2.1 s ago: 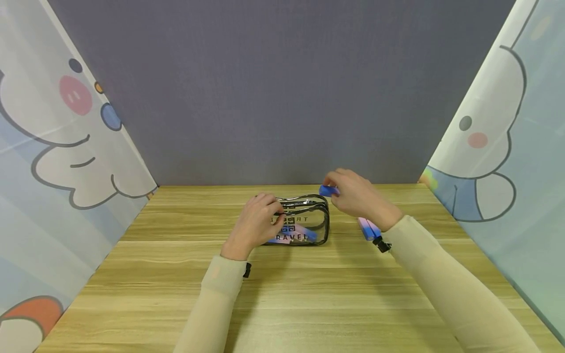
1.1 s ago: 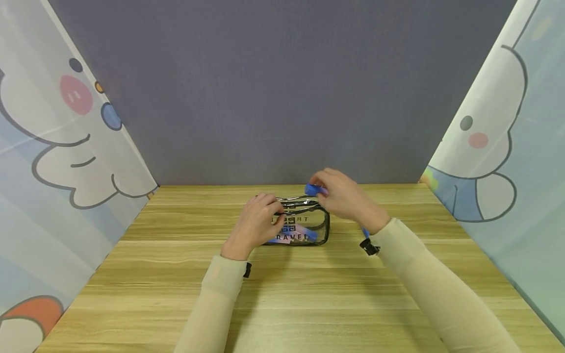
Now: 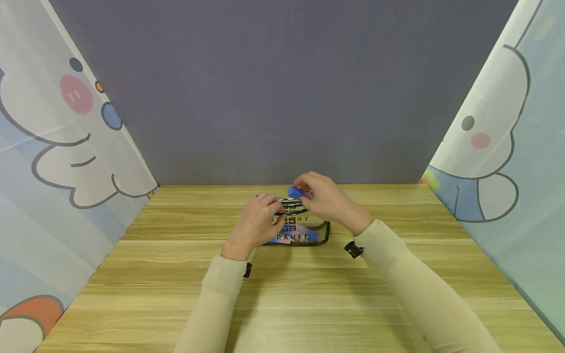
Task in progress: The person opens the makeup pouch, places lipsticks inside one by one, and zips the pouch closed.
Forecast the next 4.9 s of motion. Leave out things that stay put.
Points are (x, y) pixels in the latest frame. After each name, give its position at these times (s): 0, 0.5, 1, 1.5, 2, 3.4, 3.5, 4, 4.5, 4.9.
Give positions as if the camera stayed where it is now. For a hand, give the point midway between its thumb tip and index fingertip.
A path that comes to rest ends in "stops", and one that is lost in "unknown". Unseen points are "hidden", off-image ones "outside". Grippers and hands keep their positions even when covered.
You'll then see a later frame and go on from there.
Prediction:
pink and blue lipstick: (298, 193) (295, 196) (294, 199) (292, 202) (291, 204) hidden hidden hidden hidden hidden
right hand: (296, 194) (294, 197) (293, 200) (291, 203) (289, 205) (302, 203) (305, 202) (319, 200) (333, 198) (340, 200)

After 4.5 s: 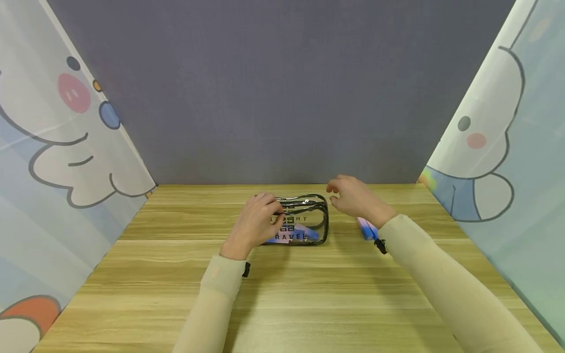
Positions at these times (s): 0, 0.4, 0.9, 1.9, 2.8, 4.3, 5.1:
pink and blue lipstick: (374, 230) (374, 230) (374, 230) (374, 230) (379, 235) (374, 224) (365, 217)
right hand: (331, 197) (337, 200) (346, 209) (370, 221) (376, 229) (379, 225) (367, 218)

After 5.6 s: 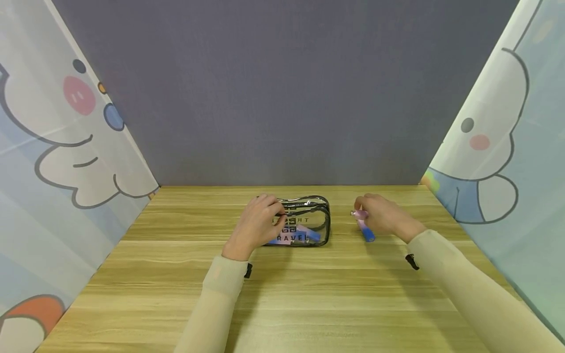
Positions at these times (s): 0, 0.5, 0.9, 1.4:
pink and blue lipstick: (362, 215) (354, 213) (352, 209) (344, 202)
right hand: (362, 216) (357, 215) (354, 212) (345, 204)

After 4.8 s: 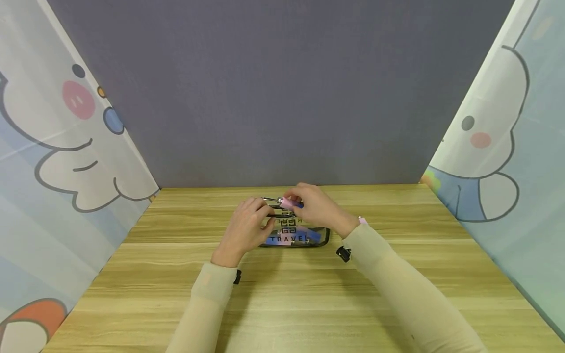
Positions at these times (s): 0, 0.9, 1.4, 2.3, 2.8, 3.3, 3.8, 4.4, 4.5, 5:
pink and blue lipstick: (290, 204) (292, 227) stops
pink and blue lipstick: (362, 221) (362, 221) (362, 221) (362, 221) (362, 221) (361, 233) (358, 229) stops
right hand: (286, 205) (296, 206) (316, 203) (350, 211) (359, 218) (366, 229) (365, 231) (361, 229) stops

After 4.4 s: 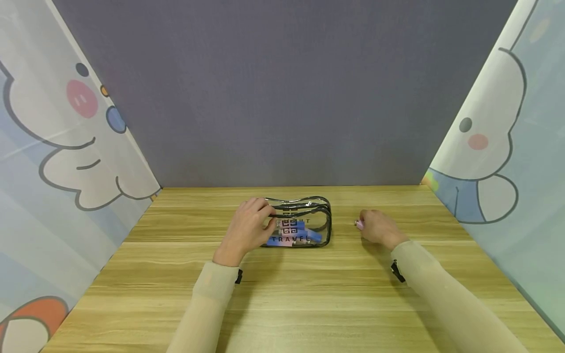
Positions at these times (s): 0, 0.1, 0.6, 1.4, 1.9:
pink and blue lipstick: (362, 226) (361, 225) (358, 225) (353, 221) (348, 214)
right hand: (362, 229) (362, 229) (360, 227) (351, 226) (350, 217)

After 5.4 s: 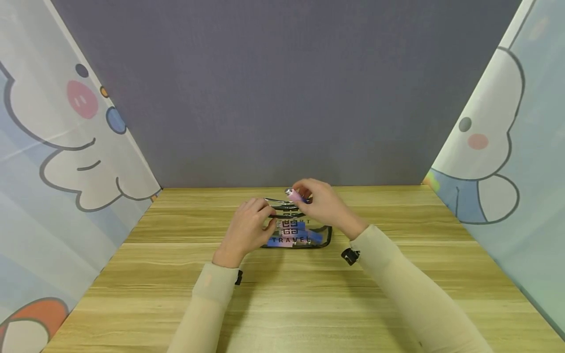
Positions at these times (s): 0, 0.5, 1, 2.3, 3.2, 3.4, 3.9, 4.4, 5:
right hand: (292, 198) (289, 202) (287, 207) (307, 208) (321, 214) (323, 215) (326, 214) (332, 214) (335, 227)

